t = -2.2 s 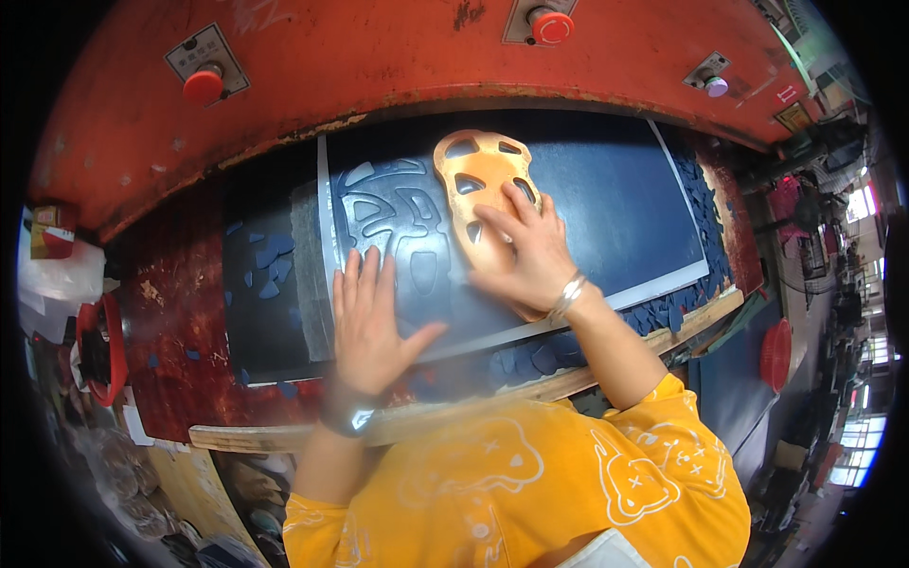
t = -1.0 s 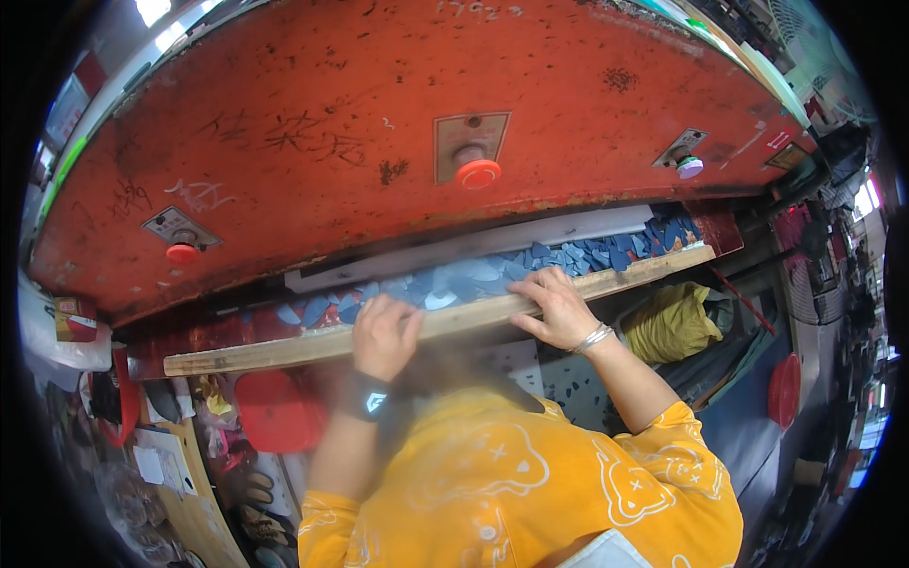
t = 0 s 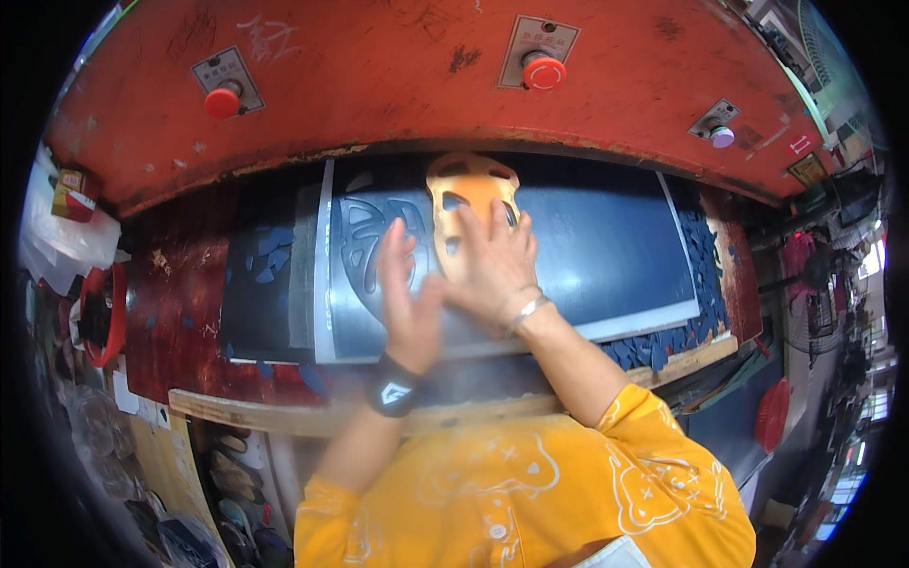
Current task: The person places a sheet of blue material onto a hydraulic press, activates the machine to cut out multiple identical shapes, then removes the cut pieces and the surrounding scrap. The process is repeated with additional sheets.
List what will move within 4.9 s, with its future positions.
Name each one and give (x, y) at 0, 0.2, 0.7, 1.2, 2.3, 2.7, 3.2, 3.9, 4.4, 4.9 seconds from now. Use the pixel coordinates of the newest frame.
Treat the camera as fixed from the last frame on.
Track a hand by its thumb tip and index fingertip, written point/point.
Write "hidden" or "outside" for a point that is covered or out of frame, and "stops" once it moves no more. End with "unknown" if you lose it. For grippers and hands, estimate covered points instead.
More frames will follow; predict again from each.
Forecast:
orange cutting die: (473, 220) (482, 249) (578, 249) (564, 245) (556, 245) (551, 243) (545, 263) (545, 263) (545, 263) hidden
sliding press table with wooden edge: (469, 386) (469, 386) (469, 386) (469, 386) (469, 386) (469, 386) (514, 427) (513, 423) (515, 418) (525, 418)
left hand: (442, 279)/(406, 229) (480, 322)/(429, 258) (454, 314)/(433, 268) (435, 284)/(433, 280) (437, 228)/(436, 190) (439, 407)/(445, 397) (465, 426)/(451, 427) (461, 423)/(439, 430) (458, 421)/(439, 426) (452, 419)/(434, 426)
right hand: (445, 287)/(467, 212) (461, 316)/(477, 240) (564, 300)/(575, 237) (550, 307)/(557, 249) (550, 302)/(556, 247) (546, 305)/(553, 249) (708, 272)/(745, 255) (560, 338)/(587, 316) (737, 351)/(767, 340) (629, 381)/(636, 363)

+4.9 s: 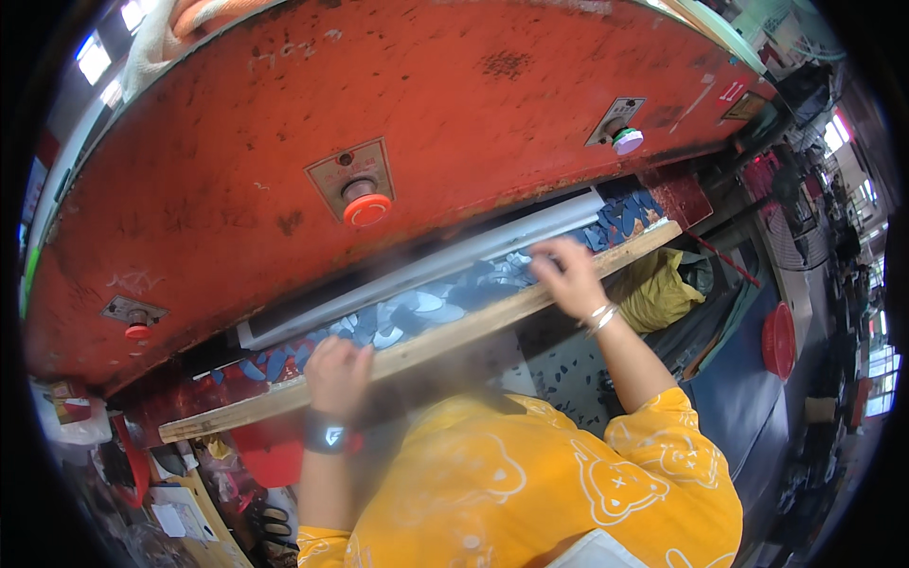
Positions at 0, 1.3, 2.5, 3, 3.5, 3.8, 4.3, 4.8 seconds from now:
orange cutting die: hidden (420, 183) (506, 182) (506, 182) (506, 182) (506, 182) (506, 182) (497, 154)
sliding press table with wooden edge: (433, 327) (436, 320) (436, 320) (467, 315) (464, 306) (443, 307) (424, 331) (450, 360)
left hand: (368, 350)/(353, 362) (407, 187)/(363, 165) (465, 237)/(461, 222) (449, 315)/(452, 303) (453, 315)/(451, 296) (457, 313)/(450, 292) (467, 316)/(455, 295) (314, 222)/(311, 210)
right hand: (539, 266)/(540, 247) (402, 219)/(408, 158) (539, 173)/(545, 146) (592, 78)/(646, 60) (555, 265)/(556, 250) (532, 302)/(532, 285) (544, 296)/(544, 283) (491, 195)/(496, 144)

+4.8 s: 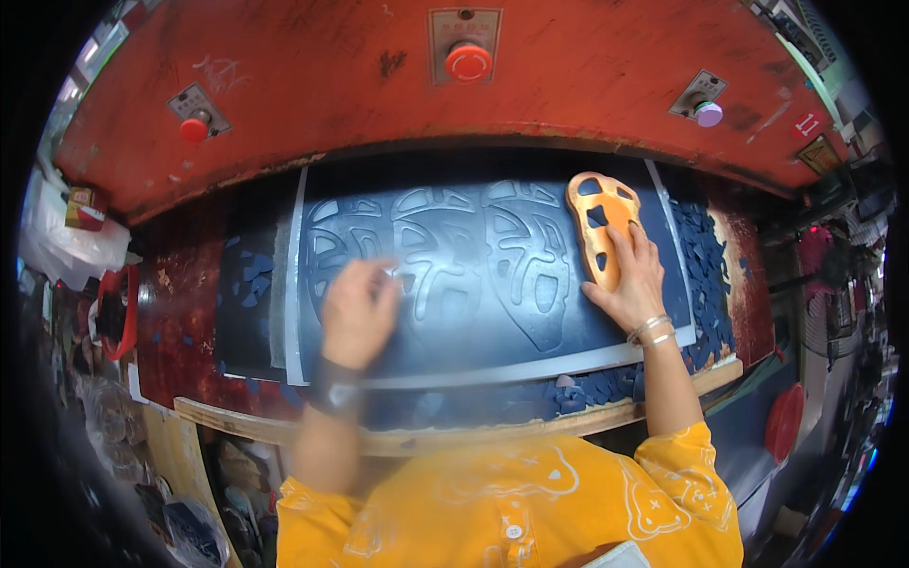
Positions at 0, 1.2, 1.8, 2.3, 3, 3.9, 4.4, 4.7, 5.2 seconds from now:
orange cutting die: (606, 230) (711, 263) (706, 261) (710, 284) stops
bunch of blue cut pieces: (608, 267) (608, 267) (608, 267) (608, 267) (614, 242) (433, 78) (512, 251) (491, 192) (470, 182)
left hand: (389, 280)/(387, 261) (366, 310)/(346, 290) (355, 301)/(321, 284) (418, 280)/(397, 268) (615, 234)/(617, 247) (401, 77)/(406, 55) (521, 349)/(556, 301) (485, 189)/(471, 143) (439, 147)/(445, 129)
right hand: (589, 288)/(613, 230) (714, 282)/(722, 246) (694, 286)/(708, 259) (628, 294)/(636, 256) (612, 267)/(631, 236) (604, 282)/(604, 269) (578, 306)/(585, 281) (582, 290)/(594, 269) (528, 265)/(535, 244)

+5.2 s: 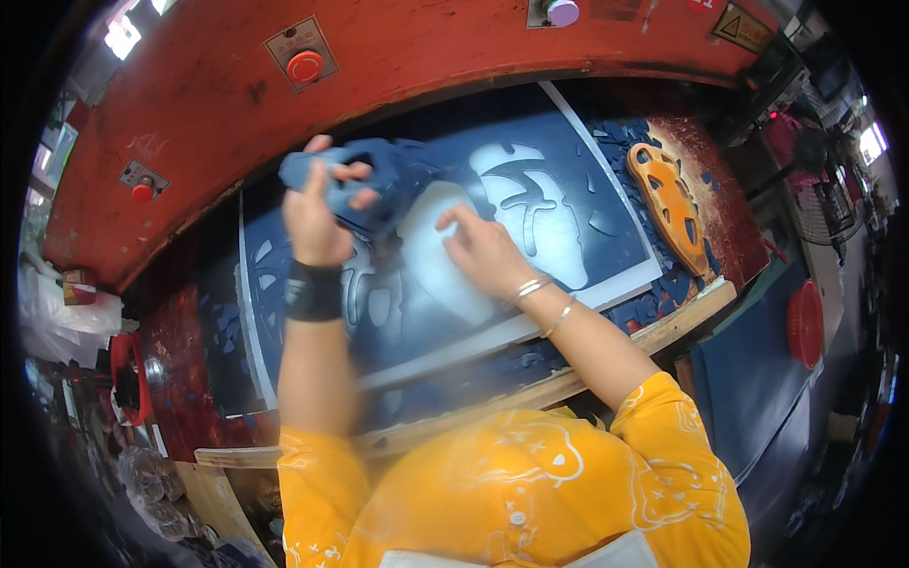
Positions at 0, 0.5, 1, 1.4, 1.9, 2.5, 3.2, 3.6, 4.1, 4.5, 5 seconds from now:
large blue material sheet: (440, 241) (440, 241) (440, 241) (440, 241) (440, 241) (440, 241) (440, 241) (440, 241) (440, 241) (440, 241) (416, 217)
bunch of blue cut pieces: (362, 182) (163, 162) (335, 267) (311, 227) (160, 191) (281, 292) (239, 257) (208, 232) (113, 305) (202, 392) (208, 392)
left hand: (320, 162)/(328, 141) (145, 173)/(135, 137) (376, 356)/(401, 321) (289, 218)/(291, 186) (136, 216)/(136, 185) (306, 346)/(328, 325) (215, 251)/(234, 252) (158, 239)/(174, 234) (70, 298)/(79, 280) (236, 389)/(209, 361) (302, 341)/(267, 323)
right hand: (444, 242)/(446, 220) (442, 264)/(436, 248) (457, 258)/(452, 250) (359, 274)/(375, 244) (416, 265)/(411, 260) (413, 262)/(407, 253) (281, 289)/(291, 269) (307, 294)/(325, 297) (350, 298)/(351, 285) (538, 260)/(537, 242) (629, 198)/(641, 176)

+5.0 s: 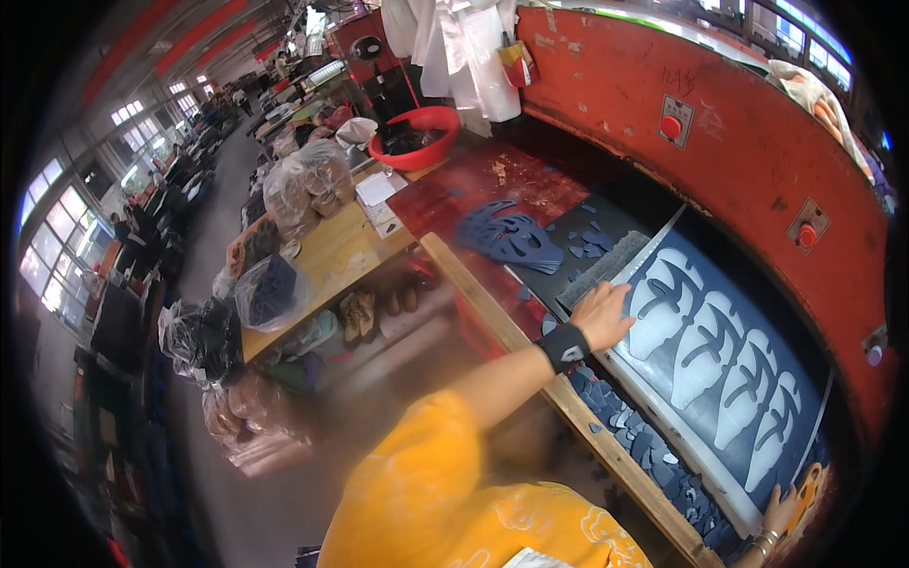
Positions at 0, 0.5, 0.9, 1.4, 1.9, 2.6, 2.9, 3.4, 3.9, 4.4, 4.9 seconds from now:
orange cutting die: (810, 493) (810, 493) (810, 493) (797, 507) hidden hidden hidden (722, 354) (679, 292) (680, 292) (716, 252)
large blue material sheet: (717, 355) (728, 359) (696, 395) (688, 394) (705, 369) (705, 375) (705, 375) (705, 375) (705, 375) (705, 375) (715, 353)
sliding press table with wooden edge: (582, 390) (582, 390) (582, 390) (582, 390) (582, 390) (582, 390) (582, 390) (582, 390) (582, 390) (582, 390) (626, 392)
left hand: (630, 322)/(625, 283) (648, 279)/(641, 258) (583, 310)/(584, 282) (600, 316)/(607, 293) (629, 321)/(628, 296) (747, 450)/(754, 430) outside/(772, 545) (626, 334)/(639, 318) (624, 341)/(630, 327) (624, 337)/(632, 324) (627, 357)/(626, 351)
right hand: (779, 490)/(795, 487) (791, 474)/(799, 479) (738, 547)/(745, 540) (758, 546)/(776, 542) (788, 514)/(810, 510) unknown

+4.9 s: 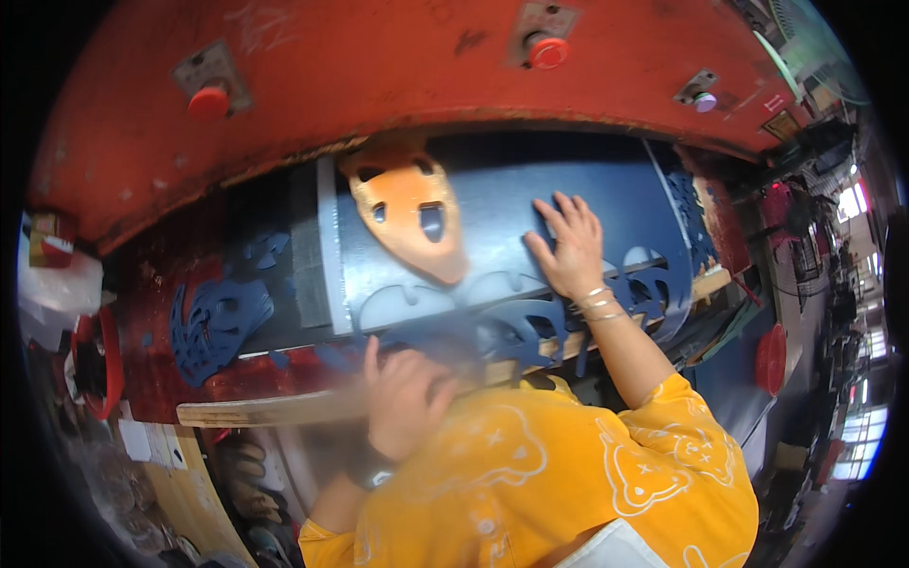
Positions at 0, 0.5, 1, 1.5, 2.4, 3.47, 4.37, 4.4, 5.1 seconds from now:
orange cutting die: (408, 210) (408, 210) (408, 210) (408, 210) (460, 259) (491, 150) (491, 150) (491, 150) (481, 197)
large blue material sheet: (504, 241) (505, 205) (507, 196) (506, 210) (525, 265) (525, 265) (527, 201) (527, 201) (535, 254)
sliding press table with wooden edge: (469, 362) (478, 254) (475, 229) (469, 258) (503, 441) (508, 332) (515, 233) (516, 233) (524, 360)
left hand: (446, 381)/(437, 379) (423, 261)/(404, 245) (417, 229)/(396, 216) (421, 253)/(401, 241) (453, 340)/(403, 294) (496, 349)/(486, 349) (473, 234)/(456, 246) (473, 233)/(456, 246) (483, 282)/(468, 258)
right hand: (530, 238)/(543, 204) (693, 70)/(720, 82) (564, 238)/(562, 203) (568, 264)/(561, 224) (497, 331)/(468, 242) (669, 122)/(698, 111) (569, 251)/(567, 210) (568, 249)/(568, 207) (507, 263)/(512, 185)

